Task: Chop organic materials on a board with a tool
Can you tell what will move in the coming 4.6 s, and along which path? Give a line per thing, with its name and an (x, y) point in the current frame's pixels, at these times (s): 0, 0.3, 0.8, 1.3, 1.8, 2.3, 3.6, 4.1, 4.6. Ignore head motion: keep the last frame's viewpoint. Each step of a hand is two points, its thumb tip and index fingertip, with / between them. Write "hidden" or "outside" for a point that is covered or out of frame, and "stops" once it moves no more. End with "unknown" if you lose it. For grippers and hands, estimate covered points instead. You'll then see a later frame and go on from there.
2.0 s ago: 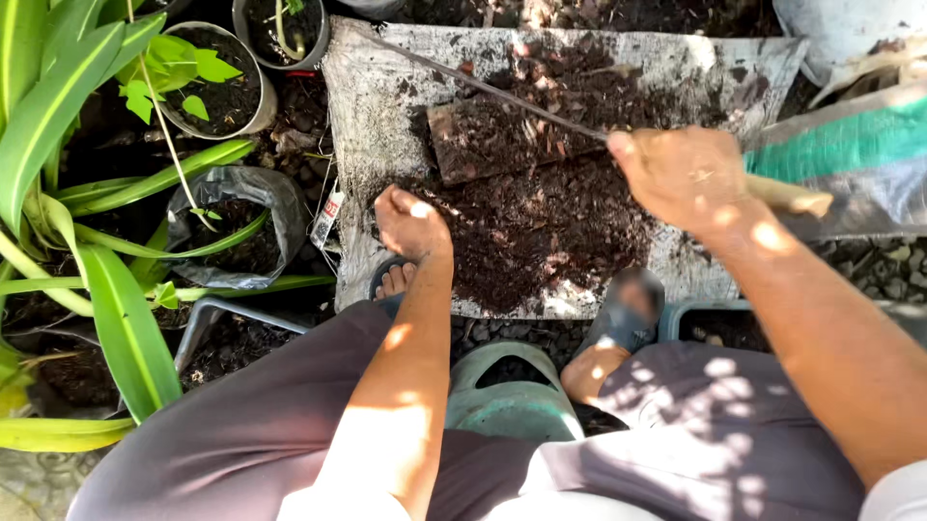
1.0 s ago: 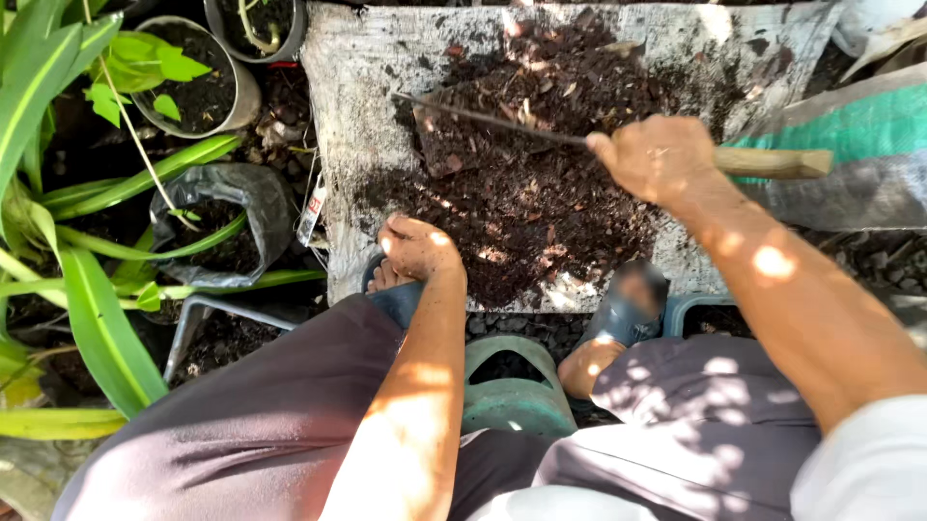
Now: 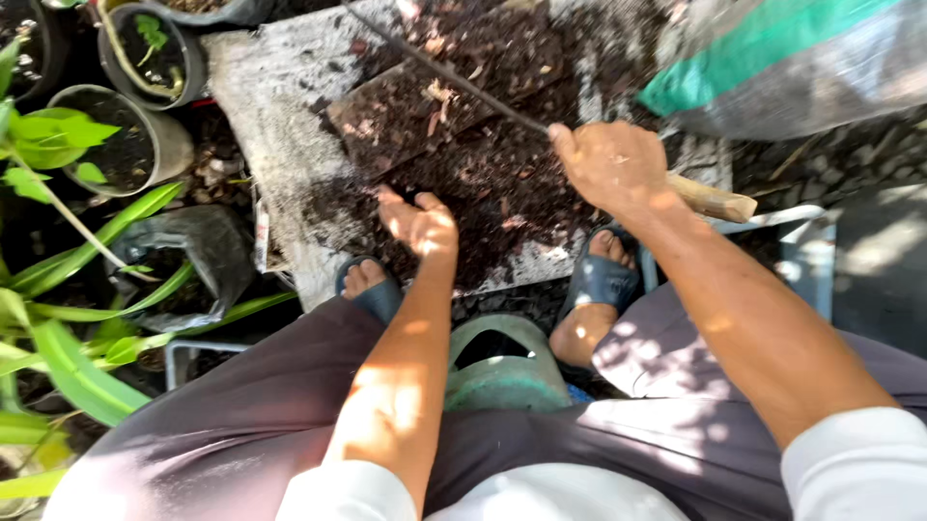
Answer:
sickle with wooden handle: (539, 127) (551, 143) (547, 134) (505, 100) (514, 206) (614, 150) hidden hidden hidden
grey woven sack with green stripe: (797, 65) (797, 65) (797, 65) (797, 65) (797, 65) (797, 65) (595, 123) (605, 129) (633, 134)
left hand: (410, 211)/(374, 202) (423, 187)/(390, 177) (411, 192)/(403, 190) (364, 224)/(358, 219) (380, 213)/(373, 215) (435, 191)/(431, 193) (584, 196)/(485, 209) (586, 204)/(551, 185) (571, 184)/(544, 192)
right hand: (541, 154)/(577, 183) (549, 150)/(580, 184) (558, 131)/(588, 178) (511, 108)/(547, 146) (513, 215)/(531, 238) (608, 167)/(620, 147) (513, 220)/(555, 231) (667, 202)/(649, 39) (693, 170)/(701, 81)

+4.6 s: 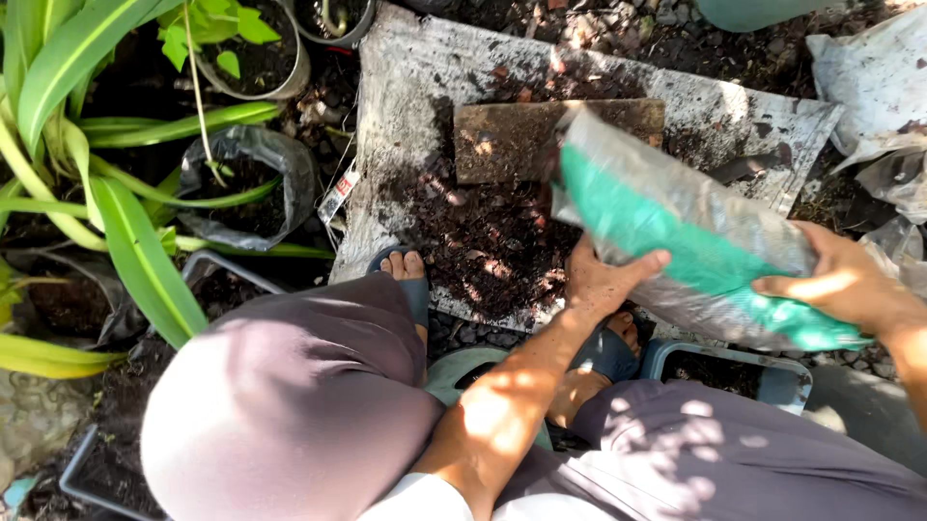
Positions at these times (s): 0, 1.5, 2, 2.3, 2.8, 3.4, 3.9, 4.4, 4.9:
sickle with wooden handle: hidden (635, 257) (635, 257) (635, 257) (635, 257) (662, 246) (710, 191) (660, 211) (643, 220)
grey woven sack with green stripe: (688, 239) (781, 259) outside outside outside stops
pile of dry leaves and compost: hidden (562, 163) (615, 146) stops
left hand: (658, 257)/(611, 254) (782, 340)/(763, 315) (864, 329)/(870, 265) (818, 308)/(898, 273) (494, 127)/(482, 105) (580, 177)/(577, 139) (508, 157)/(455, 116) (518, 146)/(471, 103) (518, 156)/(472, 115)
right hand: (750, 288)/(775, 222) (856, 335)/(852, 291) unknown

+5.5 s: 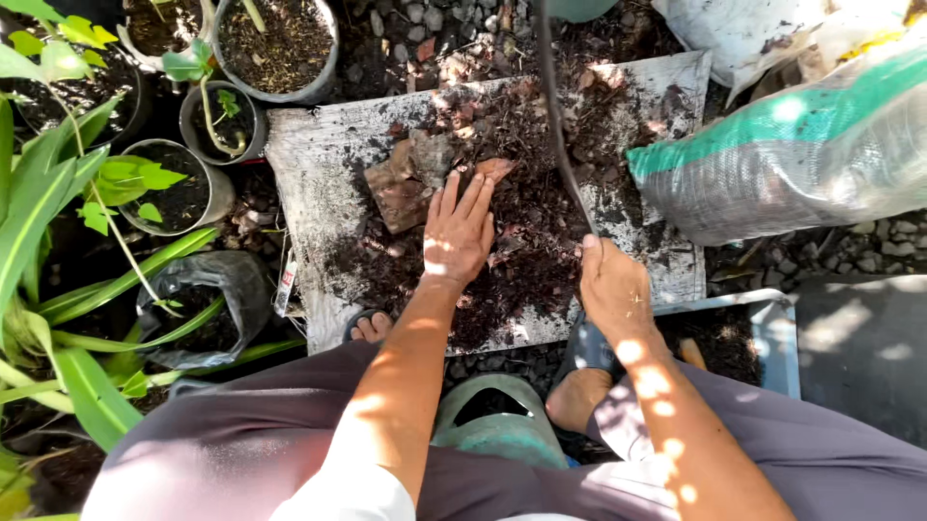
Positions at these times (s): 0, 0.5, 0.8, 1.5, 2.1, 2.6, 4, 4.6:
sickle with wooden handle: (574, 191) (549, 205) (542, 213) (525, 221) (529, 216) (522, 215) (530, 210) (502, 222)
pile of dry leaves and compost: (495, 159) (494, 157) (488, 162) (472, 160) (481, 159) (487, 157) stops
left hand: (488, 212)/(488, 180) (489, 189)/(487, 156) (487, 206)/(480, 171) (434, 196)/(414, 157) (425, 189)/(416, 167) (430, 175)/(431, 175) (443, 187)/(448, 178) (449, 189)/(448, 183)
right hand: (592, 240)/(592, 264) (557, 245)/(569, 273) (549, 257)/(561, 280) (535, 257)/(540, 285) (542, 254)/(551, 288) (544, 253)/(543, 285) (550, 251)/(541, 261) (519, 250)/(537, 279)

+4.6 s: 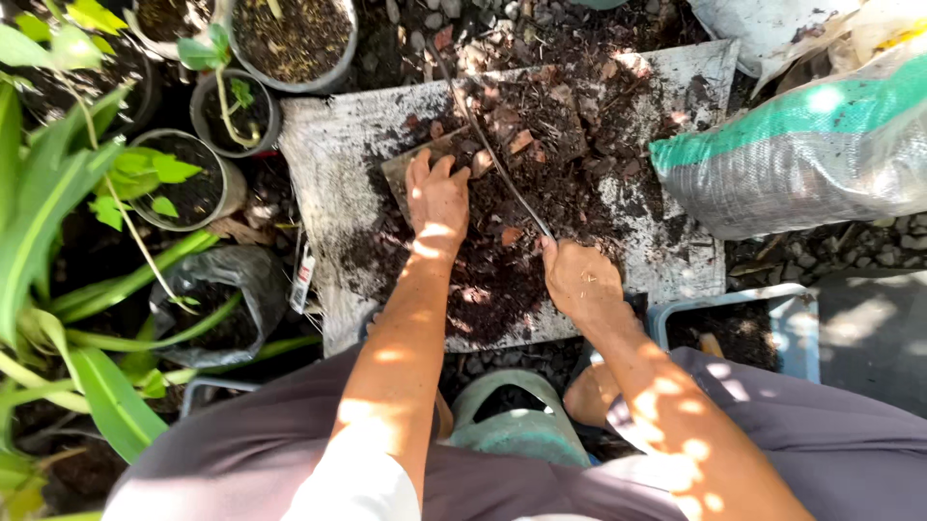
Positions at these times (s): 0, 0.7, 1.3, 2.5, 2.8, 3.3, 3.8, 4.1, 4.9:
sickle with wooden handle: (529, 210) (532, 205) (514, 216) (501, 241) (497, 244) (550, 190) (580, 191) (561, 199) (566, 219)
left hand: (471, 175)/(470, 168) (426, 189)/(418, 160) (419, 190)/(416, 184) (443, 197)/(433, 190) (411, 201)/(405, 196) (432, 182)/(403, 140) (461, 191)/(453, 168) (443, 187)/(430, 167) (519, 263)/(477, 210)
right hand: (548, 239)/(564, 269) (547, 247)/(559, 274) (540, 246)/(546, 279) (518, 262)/(530, 282) (516, 269)/(529, 287) (573, 213)/(587, 246) (589, 230)/(597, 260) (572, 243)/(586, 268) (578, 259)/(577, 283)

